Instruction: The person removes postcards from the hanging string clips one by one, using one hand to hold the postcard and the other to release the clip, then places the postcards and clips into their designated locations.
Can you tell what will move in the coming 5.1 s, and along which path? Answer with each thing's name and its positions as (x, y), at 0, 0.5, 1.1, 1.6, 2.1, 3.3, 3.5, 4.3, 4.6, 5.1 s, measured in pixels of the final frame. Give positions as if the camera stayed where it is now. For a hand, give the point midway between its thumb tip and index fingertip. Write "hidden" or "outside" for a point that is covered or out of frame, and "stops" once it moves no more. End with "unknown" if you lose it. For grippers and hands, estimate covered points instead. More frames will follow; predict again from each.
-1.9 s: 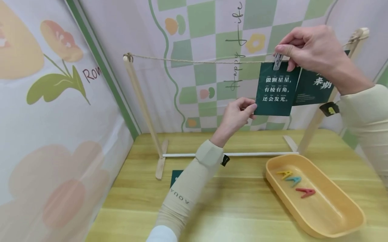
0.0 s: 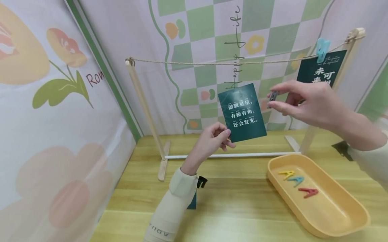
green postcard with three lines of text: (242, 113) (239, 121) (224, 135) (207, 147) (196, 162) (185, 186) (185, 186) (185, 190) (185, 190) (188, 193)
gray clothespin: (273, 96) (279, 122) (287, 147) (298, 170) (306, 189) hidden hidden hidden hidden hidden
left hand: (239, 133) (234, 138) (219, 150) (205, 162) (196, 175) (182, 196) (181, 197) (182, 200) (181, 200) (182, 193)
right hand: (277, 101) (283, 126) (290, 151) (299, 173) (306, 190) (314, 200) (312, 200) (303, 198) (299, 197) (294, 182)

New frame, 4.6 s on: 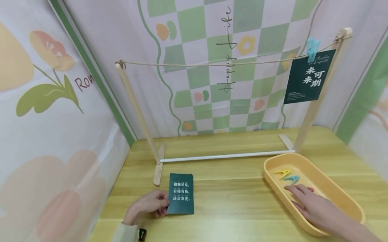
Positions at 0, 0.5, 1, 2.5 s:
green postcard with three lines of text: (181, 194) (184, 197) (185, 205) (185, 205)
left hand: (177, 204) (177, 197) (189, 174) unknown
right hand: (294, 196) (290, 182) (289, 159) unknown

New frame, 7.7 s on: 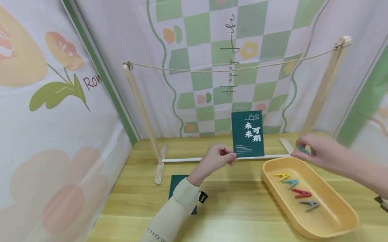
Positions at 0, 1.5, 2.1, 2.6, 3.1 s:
green postcard with four large characters: (248, 134) (184, 184) (182, 191) (182, 194) (181, 195)
light blue clothespin: (303, 149) (312, 201) (315, 209) (315, 212) (325, 217)
left hand: (244, 156) (181, 201) (178, 206) (177, 209) (174, 198)
right hand: (302, 154) (315, 208) (318, 213) (318, 215) (322, 180)

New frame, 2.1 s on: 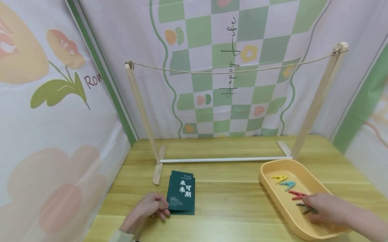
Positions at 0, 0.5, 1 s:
light blue clothespin: (312, 210) (312, 213) (321, 218)
left hand: (177, 206) (176, 209) (172, 198)
right hand: (315, 214) (315, 215) (319, 181)

